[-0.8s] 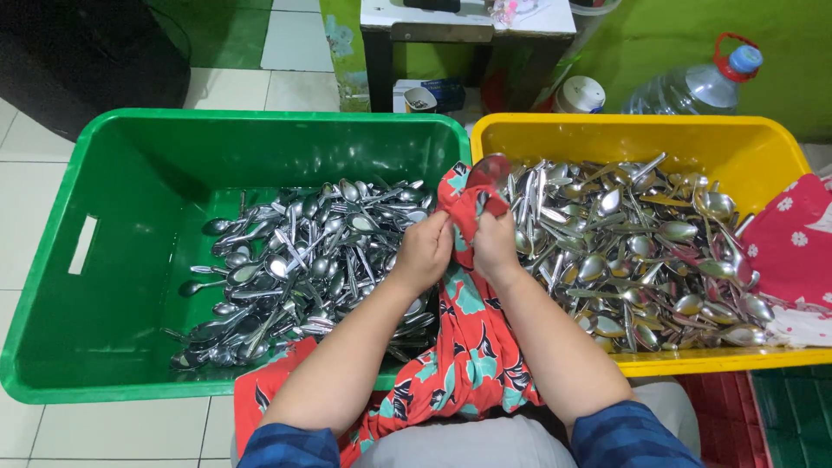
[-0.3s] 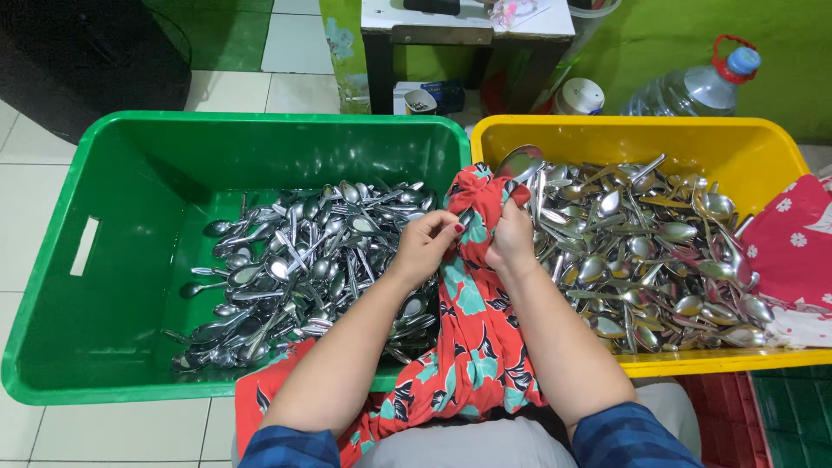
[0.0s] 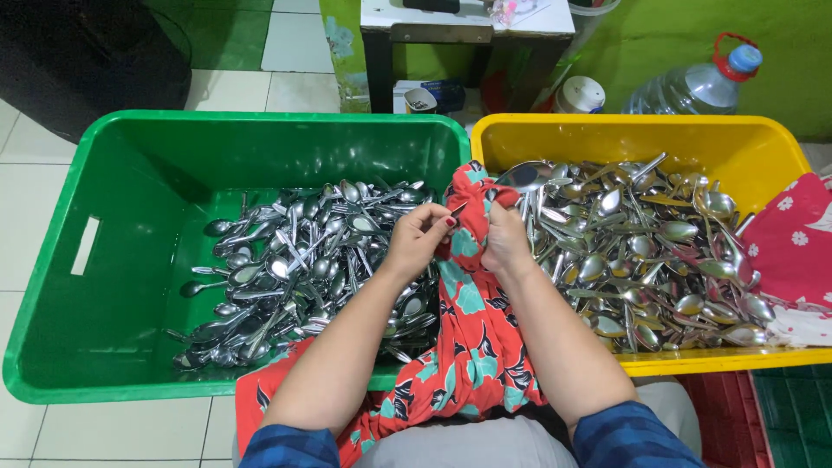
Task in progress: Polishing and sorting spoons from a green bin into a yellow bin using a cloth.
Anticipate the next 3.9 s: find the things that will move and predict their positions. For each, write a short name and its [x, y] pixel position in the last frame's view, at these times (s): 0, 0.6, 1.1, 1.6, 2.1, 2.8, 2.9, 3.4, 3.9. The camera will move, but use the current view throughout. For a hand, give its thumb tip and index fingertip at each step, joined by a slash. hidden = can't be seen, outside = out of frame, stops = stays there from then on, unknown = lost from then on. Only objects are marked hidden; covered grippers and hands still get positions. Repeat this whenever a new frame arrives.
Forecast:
metal spoon: [495, 192] [488, 158] hidden hidden hidden hidden hidden hidden hidden
left hand: [450, 220]/[453, 220] [452, 227]/[437, 210] [404, 251]/[380, 239] [388, 259]/[376, 263] [386, 223]/[380, 229] [443, 224]/[443, 241] [448, 232]/[447, 252] [453, 225]/[442, 246] [464, 228]/[452, 247]
right hand: [476, 205]/[478, 197] [483, 202]/[476, 191] [519, 184]/[504, 183] [513, 189]/[500, 189] [503, 193]/[493, 188] [487, 193]/[480, 181] [483, 193]/[476, 182] [483, 202]/[482, 174] [513, 181]/[512, 169]

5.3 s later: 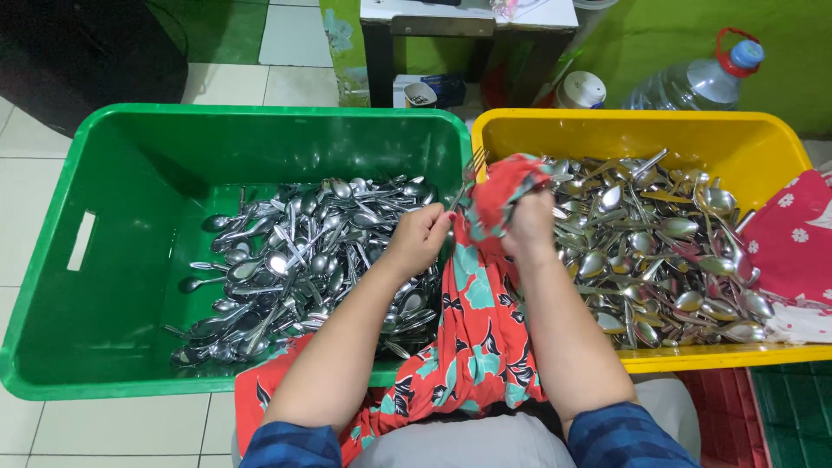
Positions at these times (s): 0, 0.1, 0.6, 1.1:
metal fork: [459, 194] [464, 197] [474, 197] [484, 197]
left hand: [450, 217]/[439, 236] [454, 219]/[445, 240] [462, 234]/[462, 246] [456, 229]/[454, 241]
right hand: [512, 172]/[512, 164] [483, 186]/[486, 177] [504, 170]/[506, 178] [484, 195]/[491, 197]

